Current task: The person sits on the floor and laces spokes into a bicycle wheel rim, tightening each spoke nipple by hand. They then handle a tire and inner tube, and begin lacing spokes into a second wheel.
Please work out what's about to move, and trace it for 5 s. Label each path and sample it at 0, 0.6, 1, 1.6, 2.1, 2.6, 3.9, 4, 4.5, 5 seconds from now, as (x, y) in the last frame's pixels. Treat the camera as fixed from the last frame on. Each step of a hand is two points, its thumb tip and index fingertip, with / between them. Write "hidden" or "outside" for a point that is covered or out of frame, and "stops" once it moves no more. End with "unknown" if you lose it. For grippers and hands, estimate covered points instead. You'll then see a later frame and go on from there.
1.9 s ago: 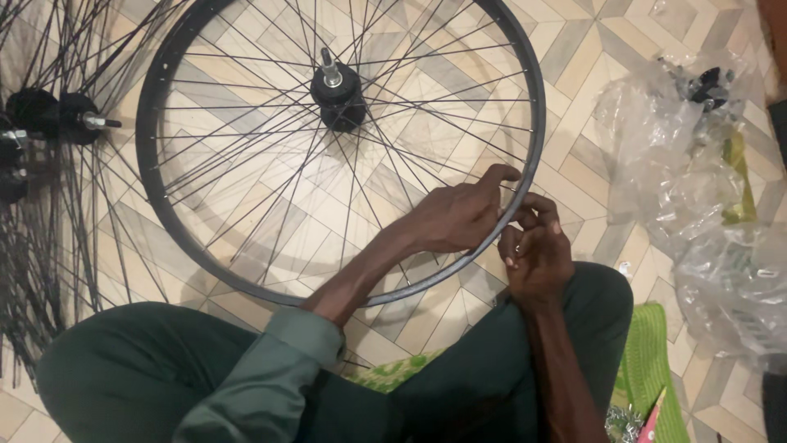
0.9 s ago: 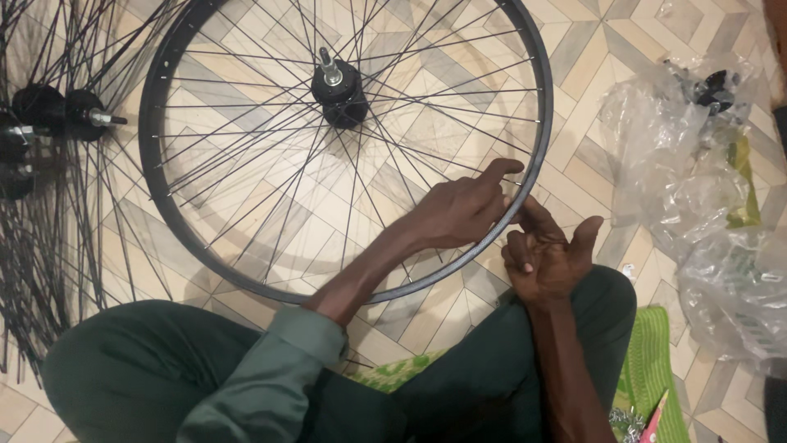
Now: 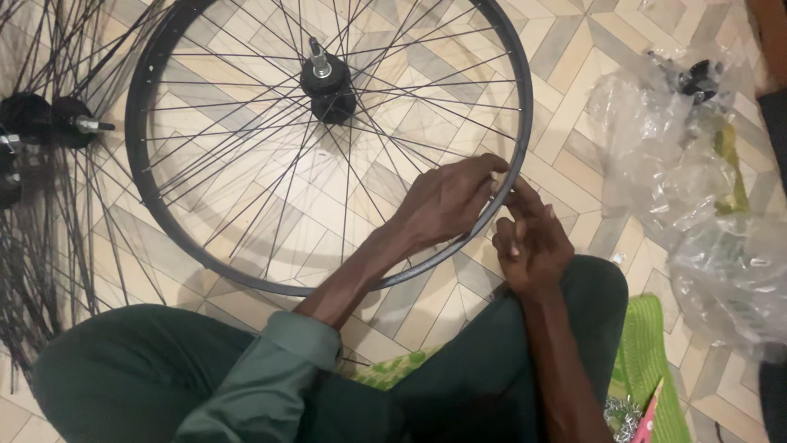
left hand: (499, 181)/(508, 162) (495, 224)/(484, 187) (470, 204)/(480, 179) (473, 206)/(484, 188) (476, 213)/(491, 191) (478, 208)/(487, 199) (499, 224)/(489, 188) (488, 201)/(492, 185) (491, 204)/(496, 186) (496, 200)/(500, 179)
right hand: (554, 208)/(513, 183) (520, 221)/(513, 207) (517, 214)/(513, 202) (509, 223)/(512, 214) (493, 232)/(499, 227) (490, 234)/(496, 229) (500, 227)/(501, 218) (511, 223)/(508, 216) (507, 225)/(500, 220) (499, 223)/(493, 220)

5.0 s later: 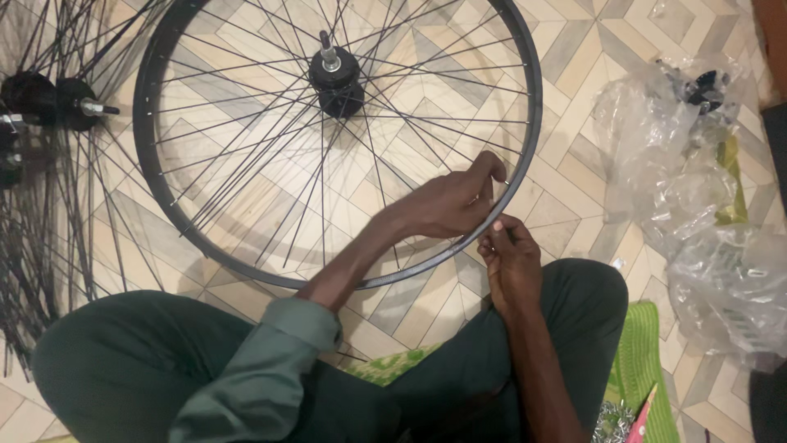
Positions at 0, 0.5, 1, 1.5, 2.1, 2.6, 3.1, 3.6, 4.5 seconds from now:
black spoked bicycle wheel: (337, 95) (336, 95) (335, 96) (334, 96) (335, 106) (324, 105) (328, 109) (333, 104) (335, 108)
left hand: (495, 199)/(499, 179) (488, 197)/(497, 169) (486, 203)/(499, 164) (485, 203)/(497, 164) (391, 119)/(398, 96) (315, 114)/(300, 101) (308, 116)/(304, 110) (353, 124)/(335, 113) (424, 151)/(395, 137)
right hand: (497, 223)/(491, 220) (496, 224)/(490, 222) (493, 224)/(489, 224) (492, 224)/(488, 225) (490, 251)/(485, 245) (476, 243)/(465, 253) (481, 238)/(469, 249) (492, 225)/(484, 236) (508, 200)/(503, 216)

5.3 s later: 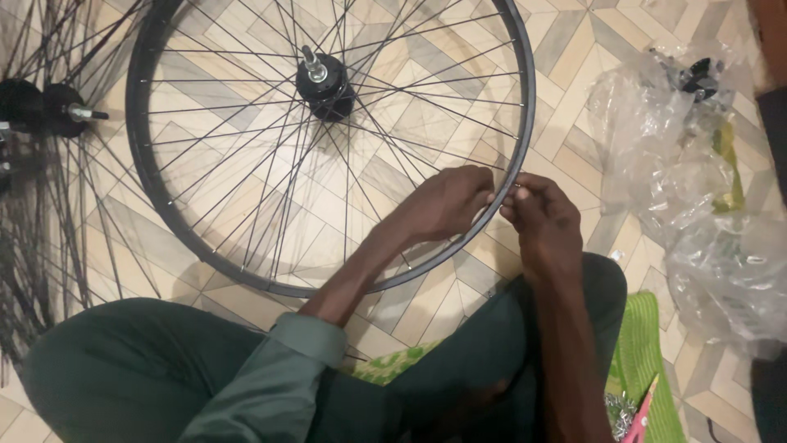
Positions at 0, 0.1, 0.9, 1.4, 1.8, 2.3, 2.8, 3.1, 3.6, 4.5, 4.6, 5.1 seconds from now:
left hand: (489, 195)/(485, 196) (486, 188)/(488, 190) (476, 178)/(479, 174) (481, 183)/(481, 170) (496, 193)/(498, 166) (491, 188)/(497, 162) (492, 188)/(503, 152) (491, 190)/(502, 147) (491, 185)/(499, 153) (493, 189)/(508, 153) (490, 189)/(501, 159) (491, 203)/(480, 192)
right hand: (522, 189)/(515, 184) (518, 199)/(516, 189) (501, 204)/(508, 199) (502, 204)/(514, 189) (502, 225)/(509, 200) (600, 207)/(510, 180) (594, 203)/(511, 182) (593, 202)/(509, 184) (588, 201)/(511, 182) (580, 196)/(513, 181) (576, 199)/(510, 184) (508, 266)/(498, 250)

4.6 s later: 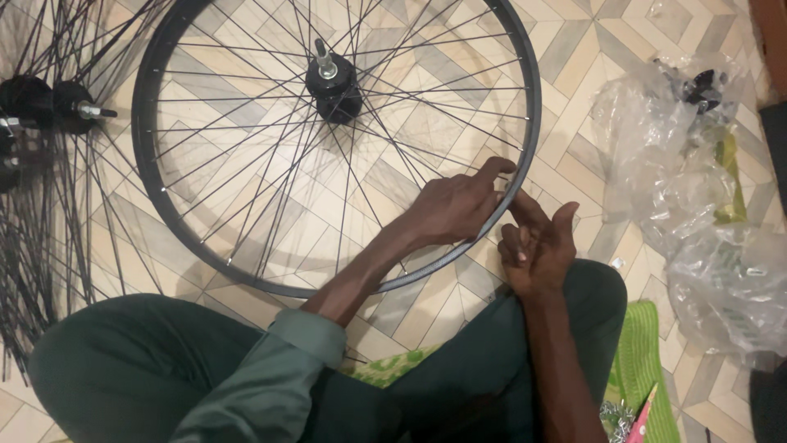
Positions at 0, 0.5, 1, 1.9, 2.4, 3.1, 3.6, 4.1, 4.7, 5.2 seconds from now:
left hand: (494, 198)/(506, 168) (496, 212)/(484, 200) (510, 216)/(498, 205) (480, 210)/(488, 196) (480, 212)/(486, 200) (488, 202)/(495, 184) (494, 200)/(504, 178) (493, 201)/(504, 163) (493, 203)/(506, 164) (487, 201)/(497, 165)
right hand: (579, 209)/(513, 192) (510, 274)/(501, 257) (527, 249)/(520, 245) (495, 236)/(502, 231) (494, 233)/(509, 223) (507, 229)/(501, 223) (508, 239)/(500, 221) (496, 236)/(490, 220) (498, 231)/(491, 222) (499, 228)/(490, 226)

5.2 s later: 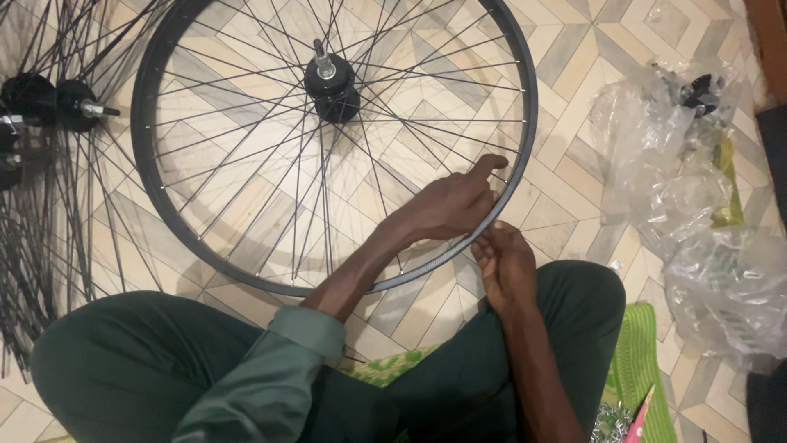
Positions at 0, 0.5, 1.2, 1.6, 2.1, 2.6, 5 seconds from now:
black spoked bicycle wheel: (334, 100) (333, 104) (321, 112) (324, 110) (322, 109) (324, 103) (328, 103)
left hand: (486, 197)/(496, 162) (477, 176)/(481, 141) (364, 153)/(351, 140) (384, 164)/(386, 142) (418, 169)/(396, 154) (479, 188)/(486, 182) (491, 197)/(500, 164)
right hand: (498, 225)/(489, 223) (496, 236)/(496, 237) (473, 254)/(473, 257) (497, 224)/(495, 225) (507, 203)/(504, 202) (514, 206)/(512, 193) unknown

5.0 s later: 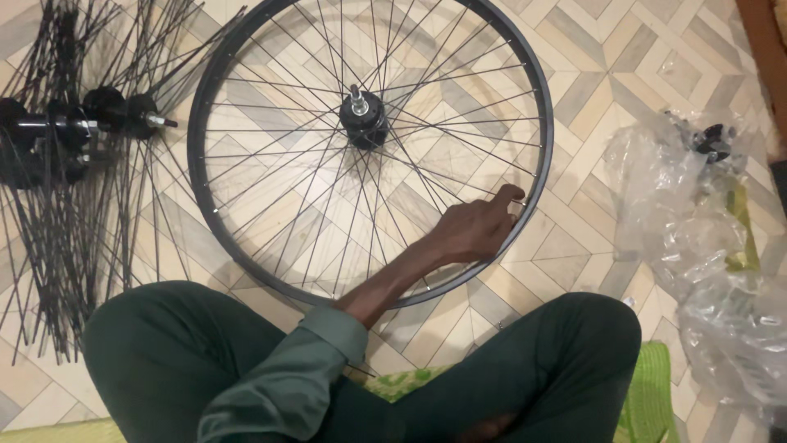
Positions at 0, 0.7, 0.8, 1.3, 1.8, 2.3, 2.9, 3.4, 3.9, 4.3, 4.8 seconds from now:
left hand: (508, 220)/(518, 192) (511, 224)/(518, 194) (511, 226)/(522, 193) (505, 221)/(514, 192) (503, 221)/(483, 223) (485, 200)/(483, 188) (499, 228)/(485, 221) (481, 216)/(484, 202) (477, 220)/(483, 207) stops

